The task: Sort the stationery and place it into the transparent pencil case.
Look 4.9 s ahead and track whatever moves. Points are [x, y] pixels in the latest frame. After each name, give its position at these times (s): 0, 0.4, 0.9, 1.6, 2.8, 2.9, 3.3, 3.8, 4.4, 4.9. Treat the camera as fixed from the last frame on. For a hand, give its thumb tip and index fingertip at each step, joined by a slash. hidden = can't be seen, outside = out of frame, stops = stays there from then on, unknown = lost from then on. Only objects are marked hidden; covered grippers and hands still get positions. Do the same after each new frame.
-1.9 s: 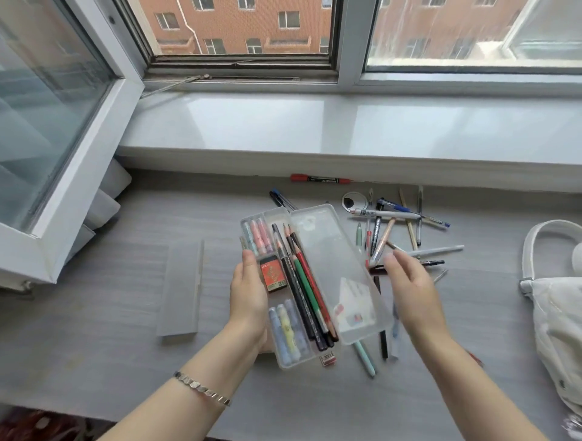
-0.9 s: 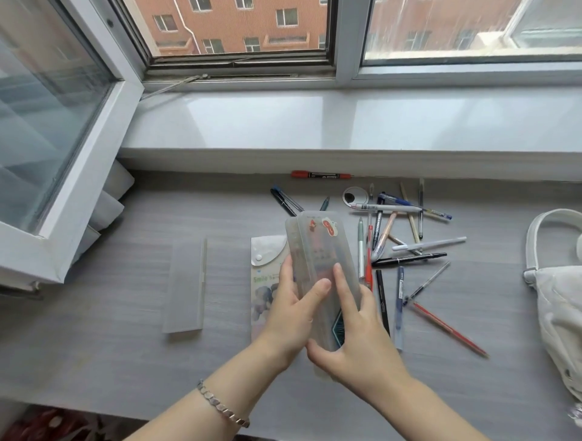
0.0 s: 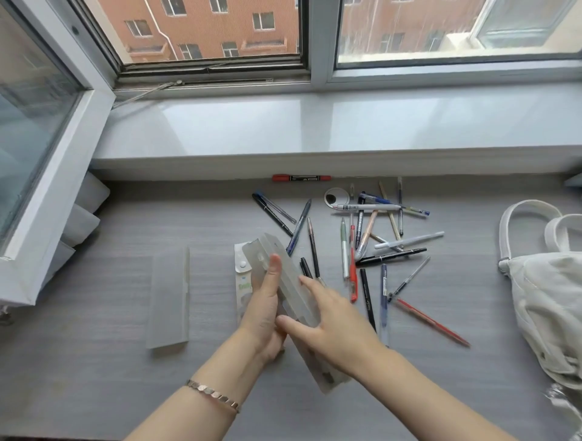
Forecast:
transparent pencil case: [296, 309] [294, 318] [307, 318] [322, 296] [294, 298] [291, 299] [281, 305] [259, 298] [224, 303] [226, 298]
thin pen refill: [409, 278] [409, 278] [409, 278] [409, 282] [363, 267] [357, 277] [288, 268] [261, 278] hidden hidden
red refill packet: [317, 352] [317, 352] [317, 352] [317, 352] [317, 352] [317, 352] [317, 352] [317, 352] [317, 352] [320, 296]
left hand: [282, 258]/[300, 264] [284, 264]/[275, 260] [240, 264]/[288, 281] [274, 236]/[287, 249] [244, 241]/[270, 262] [239, 242]/[265, 263] [235, 256]/[264, 279] [211, 247]/[235, 267] [185, 241]/[205, 264] [175, 240]/[199, 262]
right hand: [273, 319]/[295, 264] [289, 309]/[295, 282] [353, 276]/[340, 288] [418, 277]/[407, 268] [354, 281]/[367, 282] [353, 291]/[363, 288] [301, 291]/[286, 264] [279, 325]/[282, 325] [308, 309]/[320, 303] [318, 308]/[328, 311]

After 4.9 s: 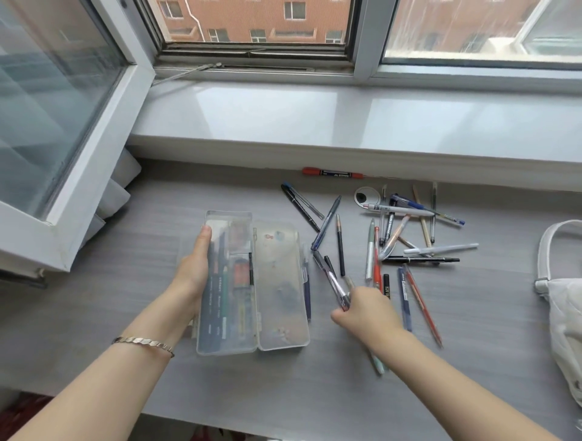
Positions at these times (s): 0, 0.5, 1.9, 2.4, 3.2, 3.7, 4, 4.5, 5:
transparent pencil case: [252, 286] [298, 285] [298, 257] [320, 271] [333, 277] [333, 279] [322, 280] [325, 295] [339, 303]
red refill packet: [350, 296] [293, 261] [286, 250] [311, 264] [330, 258] [326, 269] [315, 270] [316, 285] [342, 296]
black sharpened pencil: [340, 246] [340, 246] [344, 232] [391, 237] [341, 277] [323, 289] [312, 290] [310, 305] [333, 324]
black marker pen: [420, 260] [420, 260] [420, 260] [420, 260] [420, 260] [404, 259] [388, 285] [401, 253] [339, 285]
black pencil with lettering: [387, 286] [387, 286] [387, 286] [387, 286] [387, 286] [387, 286] [387, 286] [410, 259] [316, 300]
silver pen with black cap: [331, 278] [364, 293] stops
left hand: [209, 224]/[227, 248] [257, 225]/[278, 255] [258, 200]/[277, 229] [284, 205]/[298, 237] [302, 213]/[310, 248] [292, 216]/[310, 243] [280, 218]/[299, 248] [287, 222]/[290, 259] [303, 234]/[324, 257]
right hand: [342, 307]/[354, 312] [311, 281]/[305, 269] [343, 247]/[350, 244] [370, 235]/[359, 234] [330, 321]/[332, 291] [423, 283]/[412, 271] [387, 296]/[395, 306] [394, 267]/[388, 264] [346, 281]/[325, 257]

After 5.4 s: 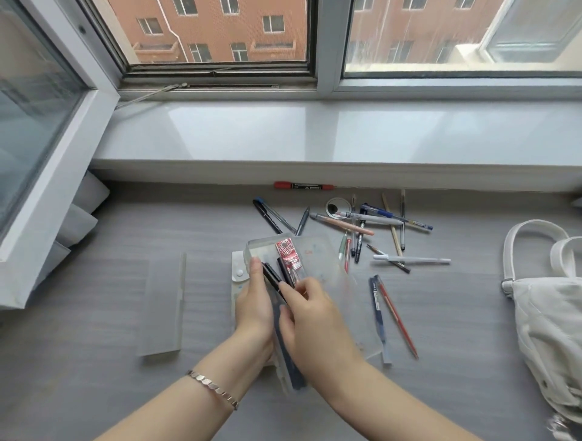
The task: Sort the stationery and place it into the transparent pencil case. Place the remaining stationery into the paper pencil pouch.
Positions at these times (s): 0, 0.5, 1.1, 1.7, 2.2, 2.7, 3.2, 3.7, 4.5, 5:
transparent pencil case: [296, 309] [251, 269] [217, 244] [236, 263] [268, 278] [279, 291] [282, 303] [306, 312] [295, 312] [176, 298]
red refill packet: [289, 259] [266, 286] [249, 277] [252, 276] [265, 247] [263, 251] [277, 296] hidden hidden hidden
black sharpened pencil: [282, 326] [265, 307] [248, 300] [257, 297] hidden hidden hidden hidden hidden hidden
black marker pen: [276, 280] [249, 296] [231, 290] [235, 289] hidden hidden hidden hidden hidden hidden
black pencil with lettering: [268, 305] [256, 289] [240, 283] [244, 282] hidden hidden hidden hidden hidden hidden
blue-grey gel pen: [303, 222] [298, 223] [292, 224] [311, 199] [252, 282] [259, 307] [249, 316] hidden hidden hidden
black capped pen: [267, 217] [267, 217] [283, 217] [311, 194] [259, 277] [259, 287] [264, 325] hidden hidden hidden
left hand: [258, 256]/[283, 272] [232, 231]/[245, 259] [214, 226]/[232, 251] [205, 225]/[229, 247] [231, 242]/[264, 262] [242, 248]/[279, 267] [263, 257]/[276, 269] [254, 253]/[299, 265] [325, 300]/[293, 285] [222, 285]/[160, 266]
right hand: [286, 318]/[278, 301] [286, 211]/[278, 208] [300, 222]/[292, 215] [312, 207]/[316, 204] [265, 306]/[270, 295] [247, 319]/[277, 291] [332, 257]/[347, 243] [279, 329]/[284, 281] [290, 320]/[313, 286] [264, 315]/[256, 307]

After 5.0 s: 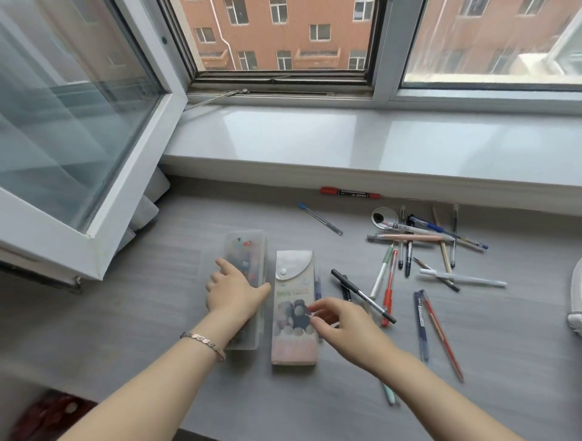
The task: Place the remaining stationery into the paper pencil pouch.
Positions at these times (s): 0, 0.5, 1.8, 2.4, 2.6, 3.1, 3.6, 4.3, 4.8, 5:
transparent pencil case: [242, 286] [262, 285] stops
paper pencil pouch: [295, 307] [301, 305] [358, 316] [279, 323] [273, 328] [270, 326] [287, 338] [329, 357] [297, 342] [262, 319]
light teal pen: [388, 393] [388, 393] [388, 393] [367, 332] [368, 334] [349, 281] [385, 276] [360, 318] [329, 292] [287, 260]
black marker with white lettering: [346, 291] [346, 291] [346, 291] [346, 291] [346, 291] [346, 291] [367, 303] [358, 315] [321, 284] [275, 256]
silver pen with black cap: [363, 296] [363, 296] [363, 296] [363, 296] [363, 296] [352, 283] [380, 286] [376, 325] [341, 290] [297, 256]
left hand: [268, 281]/[214, 257] [322, 296]/[292, 269] [306, 343]/[323, 279] [278, 264]/[279, 282] [270, 268]/[270, 290] [270, 272]/[271, 290] [288, 284]/[288, 296] [335, 298]/[330, 299] [296, 283]/[296, 300] [257, 264]/[261, 272]
right hand: [311, 314]/[302, 306] [343, 318]/[335, 310] [492, 302]/[472, 282] [374, 352]/[375, 326] [393, 348]/[383, 329] [356, 294]/[360, 291] [365, 267]/[357, 280] [378, 277]/[395, 253] [352, 284]/[343, 273] [326, 301]/[332, 284]

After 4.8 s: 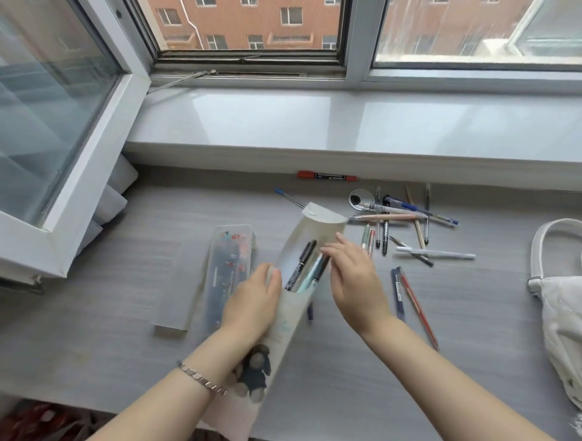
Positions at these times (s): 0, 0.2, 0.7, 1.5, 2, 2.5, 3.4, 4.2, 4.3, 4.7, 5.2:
paper pencil pouch: [277, 323] [241, 304] [258, 309] [282, 314] [236, 290] [240, 289] [305, 326] [287, 328] [289, 329] [291, 332] [285, 327]
light teal pen: [309, 275] [265, 245] [284, 255] [314, 262] [259, 237] [261, 235] hidden [328, 285] [330, 286] [334, 290] [328, 286]
black marker with white lettering: [300, 266] [252, 241] [272, 250] [303, 254] [246, 233] [246, 231] [348, 263] [312, 263] [314, 263] [317, 266] [311, 264]
silver pen with black cap: [319, 269] [273, 238] [296, 242] [333, 255] [270, 233] [267, 230] [387, 284] [364, 280] [366, 282] [372, 288] [360, 287]
blue pen with clear cap: [310, 311] [310, 311] [353, 246] [377, 257] [290, 301] [325, 242] [367, 272] [322, 285] [324, 285] [327, 289] [320, 285]
red gel pen: [371, 242] [371, 242] [372, 238] [334, 291] [294, 297] [322, 245] [353, 272] [318, 273] [319, 274] [323, 278] [316, 276]
slim red pen: [419, 307] [419, 307] [419, 307] [419, 307] [419, 307] [419, 307] [419, 307] [419, 307] [416, 289] [415, 295] [391, 265]
blue pen with clear cap: [398, 296] [398, 296] [398, 296] [398, 296] [398, 296] [398, 296] [398, 296] [398, 296] [398, 296] [415, 314] [352, 378]
left hand: [275, 267]/[276, 284] [235, 250]/[239, 259] [252, 256]/[256, 269] [283, 256]/[284, 274] [227, 239]/[231, 253] [229, 240]/[234, 257] [319, 268]/[319, 270] [292, 273]/[291, 292] [292, 274]/[291, 294] [295, 276]/[293, 296] [289, 272]/[287, 294]
right hand: [331, 264]/[322, 254] [306, 283]/[312, 266] [360, 260]/[361, 252] [370, 270]/[365, 251] [303, 295]/[285, 281] [330, 252]/[328, 258] [396, 228]/[379, 233] [417, 286]/[417, 278] [418, 299]/[418, 289] [398, 309]/[410, 307] [387, 274]/[382, 271]

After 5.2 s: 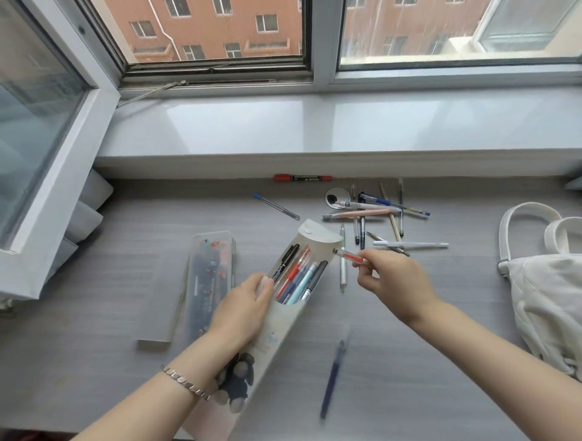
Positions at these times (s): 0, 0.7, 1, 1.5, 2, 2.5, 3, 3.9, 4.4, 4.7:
paper pencil pouch: [266, 329] [248, 340] [278, 338] [279, 340] [291, 337] [285, 323] [290, 318] [259, 310] [264, 305] [265, 307]
light teal pen: [303, 284] [279, 288] hidden hidden hidden hidden hidden hidden hidden hidden
black marker with white lettering: [286, 264] [262, 269] [302, 268] [301, 269] [314, 266] [300, 255] [306, 252] [262, 242] [269, 242] [269, 244]
silver pen with black cap: [315, 279] [291, 282] hidden hidden hidden hidden hidden hidden hidden hidden
blue pen with clear cap: [295, 284] [272, 288] hidden hidden hidden hidden hidden hidden hidden hidden
red gel pen: [292, 275] [269, 279] [311, 281] [308, 282] [318, 283] [308, 264] [316, 258] [273, 250] [278, 248] [278, 251]
slim red pen: [351, 257] [324, 301] [308, 301] [344, 261] [328, 296] [323, 265] hidden hidden hidden hidden
blue pen with clear cap: [334, 373] [331, 304] [317, 303] [313, 296] hidden hidden hidden hidden hidden hidden
white pen: [411, 245] [411, 245] [411, 245] [411, 245] [411, 245] [408, 244] [354, 225] [288, 251] stops
green and white pen: [343, 258] [343, 258] [343, 258] [343, 258] [343, 258] [343, 258] [343, 258] [337, 236] [351, 211] [348, 222]
left hand: [266, 274]/[266, 296] [247, 282]/[245, 305] [285, 282]/[289, 291] [284, 284]/[288, 293] [298, 280]/[303, 286] [287, 269]/[288, 287] [294, 265]/[294, 280] [252, 258]/[261, 269] [256, 256]/[264, 270] [257, 257]/[264, 270]
right hand: [361, 268]/[357, 265] [343, 313]/[335, 298] [333, 297]/[315, 298] [354, 236]/[367, 198] [328, 285]/[324, 267] [405, 247]/[398, 238] [358, 216]/[379, 184] [338, 256]/[342, 245] [354, 228]/[360, 222] [359, 251]/[365, 241]

